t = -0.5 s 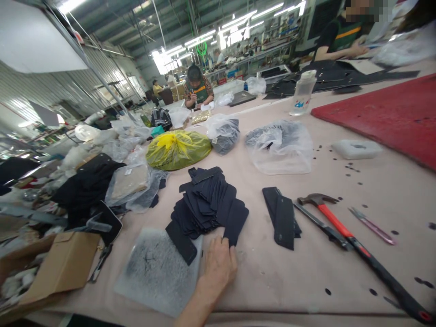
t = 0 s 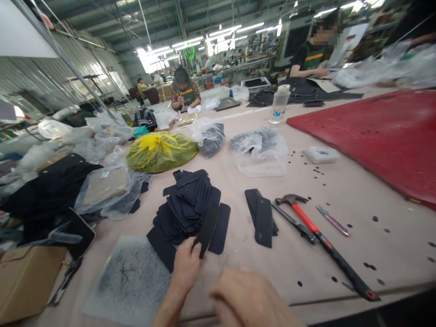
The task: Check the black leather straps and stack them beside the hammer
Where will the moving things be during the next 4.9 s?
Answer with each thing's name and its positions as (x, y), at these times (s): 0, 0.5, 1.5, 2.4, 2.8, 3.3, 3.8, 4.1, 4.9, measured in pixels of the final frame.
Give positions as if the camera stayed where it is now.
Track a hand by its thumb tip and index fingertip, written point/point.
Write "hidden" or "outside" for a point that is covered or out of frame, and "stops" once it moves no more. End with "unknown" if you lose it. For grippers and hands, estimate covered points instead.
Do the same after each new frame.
black leather strap: (206, 232) (237, 249) (231, 294) (229, 304) (232, 313) (228, 317) (227, 316) (226, 317) (234, 307)
left hand: (200, 244)/(205, 240) (226, 267)/(233, 271) (240, 272)/(245, 275) (238, 283)/(238, 286) (240, 289)/(242, 292) (239, 291)/(240, 297) (235, 297)/(236, 301) (235, 306)/(237, 311) (236, 297)/(235, 302)

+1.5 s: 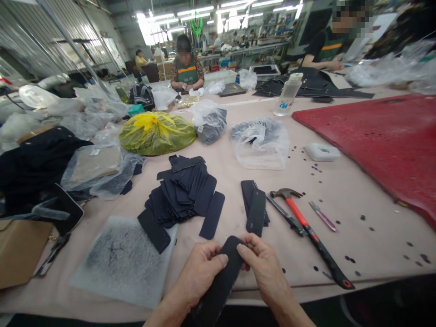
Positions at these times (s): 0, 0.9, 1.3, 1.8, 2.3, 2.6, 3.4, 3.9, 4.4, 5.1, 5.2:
black leather strap: (219, 280) (217, 290) (219, 298) (215, 301) (214, 301) (213, 302) (221, 292) (222, 269) (221, 258) stops
left hand: (230, 260)/(234, 262) (227, 269)/(227, 272) (229, 275)/(230, 277) (227, 277)/(228, 282) (223, 282)/(224, 286) (222, 290)/(224, 294) (224, 282)/(222, 286) (223, 272)/(224, 286) (223, 275)/(226, 292) (212, 251)/(210, 276) (210, 247)/(216, 271)
right hand: (236, 243)/(237, 245) (235, 252)/(238, 264) (234, 262)/(240, 273) (233, 264)/(237, 273) (236, 274)/(235, 279) (236, 284)/(235, 288) (235, 285)/(234, 288) (234, 273)/(237, 283) (232, 278)/(230, 290) (237, 268)/(237, 271) (235, 269)/(235, 272)

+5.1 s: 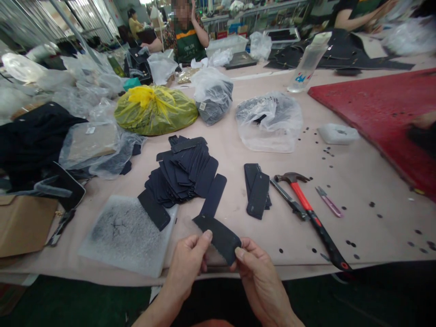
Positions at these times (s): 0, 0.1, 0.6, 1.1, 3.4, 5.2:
black leather strap: (219, 237) (216, 238) (223, 238) (221, 230) (260, 200) (260, 200)
left hand: (210, 231)/(207, 253) (209, 227)/(214, 249) (222, 229)/(221, 252) (221, 248)/(226, 256) unknown
right hand: (236, 248)/(235, 251) (233, 249)/(233, 252) (235, 250)/(234, 256) (228, 250)/(230, 256) (263, 218)/(263, 223) (216, 192)/(218, 176)

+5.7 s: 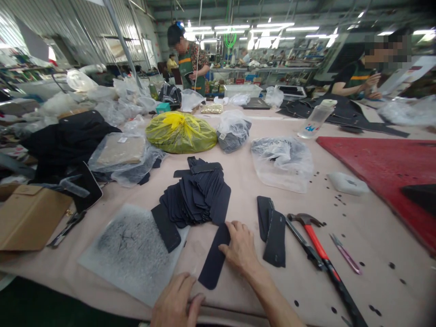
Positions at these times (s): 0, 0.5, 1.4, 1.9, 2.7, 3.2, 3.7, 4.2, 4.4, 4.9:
black leather strap: (215, 256) (231, 240) (227, 259) (226, 254) (238, 267) (234, 263) (241, 266) (235, 287) (230, 280) (225, 286)
left hand: (203, 294)/(201, 275) (210, 265)/(211, 264) (222, 251)/(217, 257) (225, 275)/(233, 279) (230, 284)/(235, 296) (199, 256)/(200, 255) unknown
right hand: (227, 240)/(226, 223) (251, 261)/(243, 258) (241, 274)/(239, 283) (236, 277)/(234, 290) (239, 285)/(237, 301) (268, 283)/(264, 291) (287, 286)/(277, 291) unknown

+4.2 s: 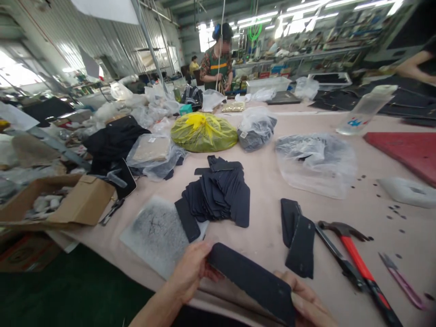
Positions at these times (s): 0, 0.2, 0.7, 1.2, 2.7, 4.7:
black leather strap: (252, 282) (247, 275) (242, 279) (246, 283) (248, 290) (307, 230)
left hand: (212, 240)/(219, 255) (221, 252)/(220, 260) (236, 277)/(238, 281) (242, 279)/(242, 285) (246, 285)/(248, 298) (308, 243)/(299, 248)

